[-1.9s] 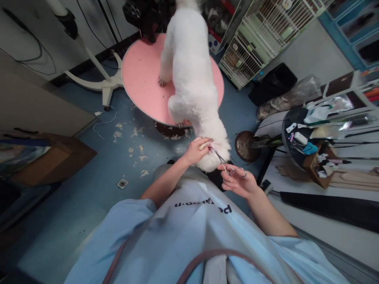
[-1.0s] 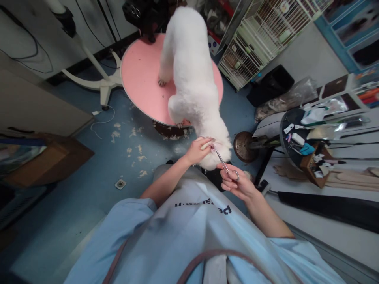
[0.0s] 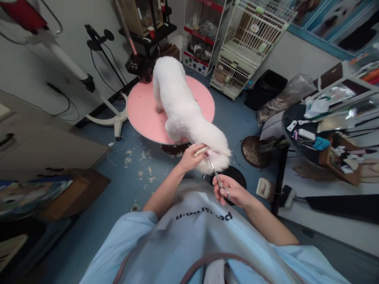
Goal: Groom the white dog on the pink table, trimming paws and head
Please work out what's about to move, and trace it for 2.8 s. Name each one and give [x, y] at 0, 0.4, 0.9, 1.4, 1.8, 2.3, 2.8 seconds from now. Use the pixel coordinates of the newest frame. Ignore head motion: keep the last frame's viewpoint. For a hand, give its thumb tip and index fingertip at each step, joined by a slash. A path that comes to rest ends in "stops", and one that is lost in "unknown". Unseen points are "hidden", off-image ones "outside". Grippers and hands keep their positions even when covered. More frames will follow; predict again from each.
metal scissor-style forceps: [216, 174] [216, 170] [219, 172] [222, 166] [226, 166] [218, 156] [190, 82]
fluffy white dog: [182, 106] [184, 106] [183, 106] [184, 105] [183, 106] [170, 92] [171, 73]
left hand: [202, 154]/[207, 146] [203, 152]/[208, 144] [205, 154]/[207, 146] [208, 152]/[211, 144] [207, 143]/[209, 136] [182, 119]/[183, 113] unknown
right hand: [220, 193]/[215, 185] [216, 182]/[213, 178] [216, 179]/[214, 174] [225, 166]/[218, 165] [234, 171]/[221, 170] [216, 171]/[214, 161] [188, 88]/[182, 81]

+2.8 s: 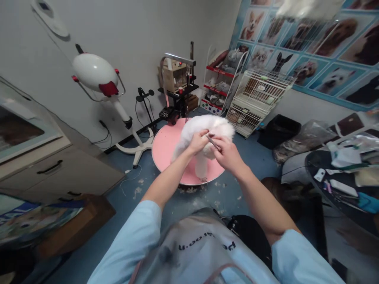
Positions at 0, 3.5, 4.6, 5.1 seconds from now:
metal scissor-style forceps: [214, 144] [223, 158] hidden [223, 153]
fluffy white dog: [200, 136] [208, 147] [210, 147] [208, 142]
right hand: [212, 148]/[207, 142] [220, 154]/[216, 156] unknown

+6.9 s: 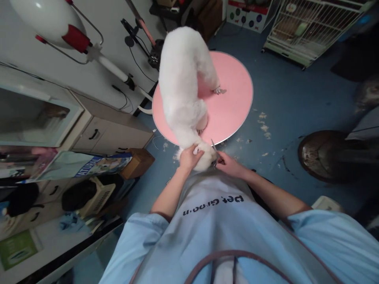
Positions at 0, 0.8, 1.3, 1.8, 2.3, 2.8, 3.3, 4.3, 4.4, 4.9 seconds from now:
metal scissor-style forceps: hidden [211, 163] [216, 162] [207, 140] [197, 128] [199, 140] [204, 141] [196, 139] [195, 140] [182, 152]
fluffy white dog: [183, 91] [180, 92] [182, 91] [181, 89] [179, 100] [180, 91] [177, 84] [171, 90] [170, 90] [165, 103]
left hand: [202, 151]/[198, 145] [205, 154]/[200, 146] [208, 152]/[205, 144] [208, 149]/[205, 142] [183, 144]/[178, 134] [190, 150]/[187, 146] [198, 148]/[193, 144] [180, 150]/[179, 148] [182, 155]/[186, 160] [172, 158]/[171, 159]

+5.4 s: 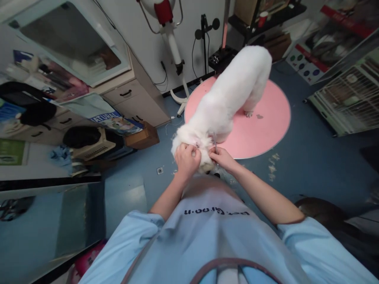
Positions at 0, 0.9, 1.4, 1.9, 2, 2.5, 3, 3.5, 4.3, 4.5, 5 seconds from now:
metal scissor-style forceps: [216, 151] [208, 143] [221, 144] [232, 163] [231, 168] [228, 163] [234, 172] [233, 173] [234, 172] [232, 172] [234, 175]
fluffy white dog: [225, 101] [221, 100] [225, 94] stops
left hand: [196, 151]/[196, 152] [200, 152]/[198, 146] [213, 153]/[209, 149] [217, 155]/[212, 150] [218, 155]/[213, 151] [219, 158]/[215, 153] [220, 160]/[217, 154] [222, 160]/[217, 154] stops
right hand: [208, 155]/[210, 157] [198, 152]/[200, 151] [211, 151]/[212, 148] [236, 175]/[227, 163] [236, 178]/[228, 166] [239, 177]/[230, 171] [240, 184]/[227, 177] [238, 183]/[231, 170] [236, 182]/[229, 172] [231, 181]/[226, 172] [242, 180]/[227, 175]

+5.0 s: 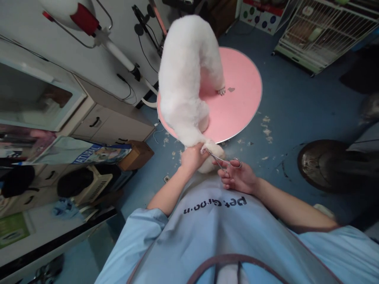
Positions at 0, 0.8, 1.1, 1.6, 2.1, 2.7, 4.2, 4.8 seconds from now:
metal scissor-style forceps: [220, 162] [223, 162] [219, 164] [225, 154] [200, 150] [202, 145] [205, 136] [214, 157]
fluffy white dog: [182, 83] [181, 83] [182, 82] [184, 83] [183, 85] [182, 91] [176, 86] [185, 86]
left hand: [208, 151]/[203, 145] [208, 152]/[203, 147] [209, 152]/[204, 147] [209, 152]/[203, 145] [208, 153]/[205, 149] [210, 154]/[206, 147] [201, 150]/[197, 144] [204, 149]/[199, 143]
right hand: [228, 164]/[214, 164] [226, 169]/[217, 164] [221, 169]/[215, 166] [218, 167]/[221, 162] [205, 152]/[205, 153] [209, 148]/[208, 149] [203, 141]/[207, 144] [216, 170]/[214, 170]

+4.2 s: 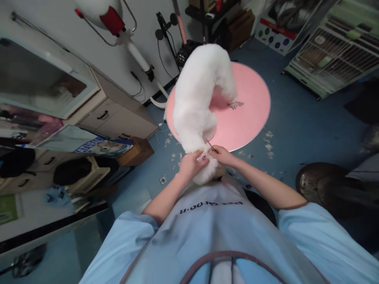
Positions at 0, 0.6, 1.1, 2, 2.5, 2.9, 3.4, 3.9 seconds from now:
metal scissor-style forceps: [212, 147] [220, 170] [219, 179] [219, 181] [214, 175] [208, 175] [198, 193] [224, 215]
fluffy white dog: [195, 101] [205, 102] [201, 104] [196, 107] [193, 107] [186, 102] [197, 101] [203, 82]
left hand: [206, 160]/[203, 153] [209, 160]/[205, 153] [209, 162]/[205, 153] [212, 164]/[207, 155] [211, 165]/[208, 156] [207, 166]/[205, 156] [204, 151]/[206, 142] [231, 207]/[224, 207]
right hand: [209, 151]/[212, 155] [220, 184]/[218, 183] [218, 191]/[213, 184] [221, 195]/[215, 189] [214, 188]/[211, 184] [204, 188]/[204, 182] [192, 209]/[197, 191] [213, 227]/[226, 215]

